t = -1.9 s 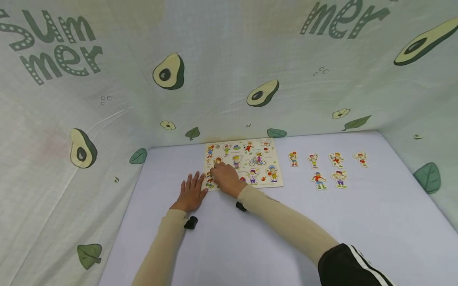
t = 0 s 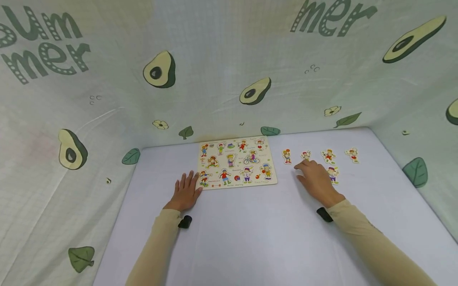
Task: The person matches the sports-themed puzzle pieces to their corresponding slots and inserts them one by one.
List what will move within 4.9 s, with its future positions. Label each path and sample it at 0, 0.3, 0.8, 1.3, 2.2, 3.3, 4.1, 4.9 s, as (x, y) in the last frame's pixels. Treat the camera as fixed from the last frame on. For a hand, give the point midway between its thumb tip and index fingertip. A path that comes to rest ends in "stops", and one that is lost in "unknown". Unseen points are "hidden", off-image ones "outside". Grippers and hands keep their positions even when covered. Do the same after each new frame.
red-shirt, blue-pants child puzzle piece: (311, 177) (311, 177) (312, 177) (312, 177) (282, 174) (235, 175) (225, 176) (225, 176)
right hand: (300, 174) (310, 175) (317, 179) (315, 178) (286, 174) (237, 176) (224, 176) (224, 177)

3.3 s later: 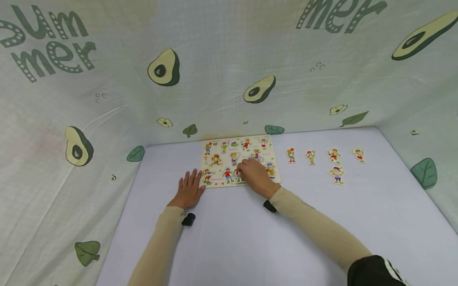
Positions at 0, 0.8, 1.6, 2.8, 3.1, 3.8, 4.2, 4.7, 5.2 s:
red-shirt, blue-pants child puzzle piece: (238, 174) (228, 174) stops
right hand: (240, 175) (228, 174) (227, 175) (282, 173) (306, 173) (341, 177) (347, 178) (342, 176) (339, 175)

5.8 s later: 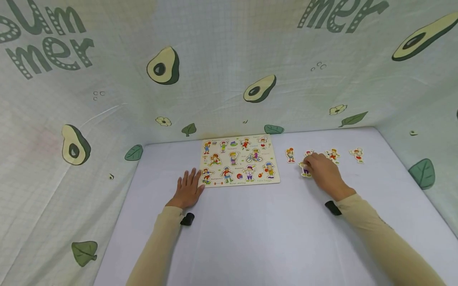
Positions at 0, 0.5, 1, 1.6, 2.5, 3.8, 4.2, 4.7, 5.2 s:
purple-pants child puzzle piece: (306, 169) (285, 163) (274, 163) (259, 168) (250, 172) stops
right hand: (309, 167) (288, 161) (276, 162) (259, 168) (249, 173) stops

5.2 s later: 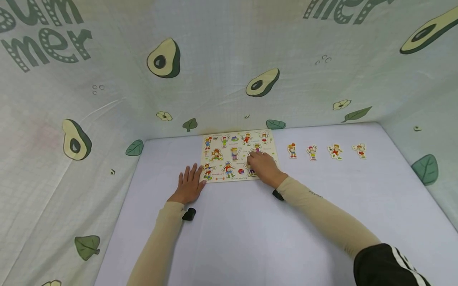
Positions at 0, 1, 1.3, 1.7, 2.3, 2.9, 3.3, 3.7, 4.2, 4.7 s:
orange-haired child puzzle piece: (292, 150) (292, 150) (292, 150) (292, 150) (292, 150) (292, 151) (291, 151) (276, 147) (246, 145) (226, 144)
right hand: (251, 167) (253, 173) (261, 174) (288, 163) (301, 154) (295, 152) (294, 150) (278, 146) (246, 146) (225, 144)

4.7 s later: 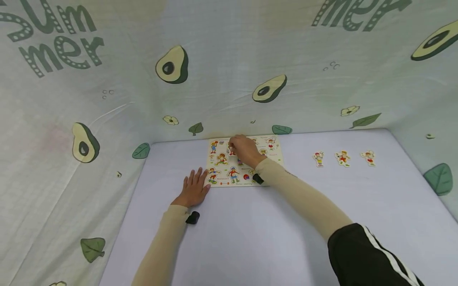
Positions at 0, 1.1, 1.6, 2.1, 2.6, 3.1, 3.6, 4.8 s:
orange-haired child puzzle piece: (232, 149) (213, 148) stops
right hand: (231, 149) (215, 147) (213, 146) (213, 147) (221, 144) (246, 148) (275, 153) (324, 160)

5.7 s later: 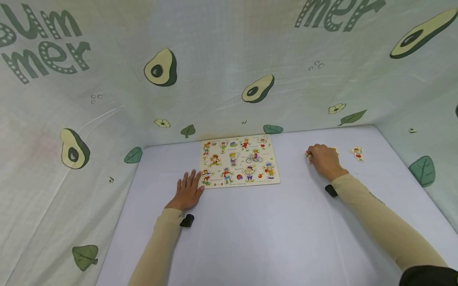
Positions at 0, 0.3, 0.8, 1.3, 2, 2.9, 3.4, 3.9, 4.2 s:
green-shirt child puzzle piece: (309, 156) (309, 156) (301, 155) (286, 151) (263, 148) (239, 146) (230, 144) (224, 146) (223, 146)
right hand: (313, 155) (313, 156) (305, 152) (289, 150) (264, 149) (239, 146) (230, 144) (225, 145) (224, 145)

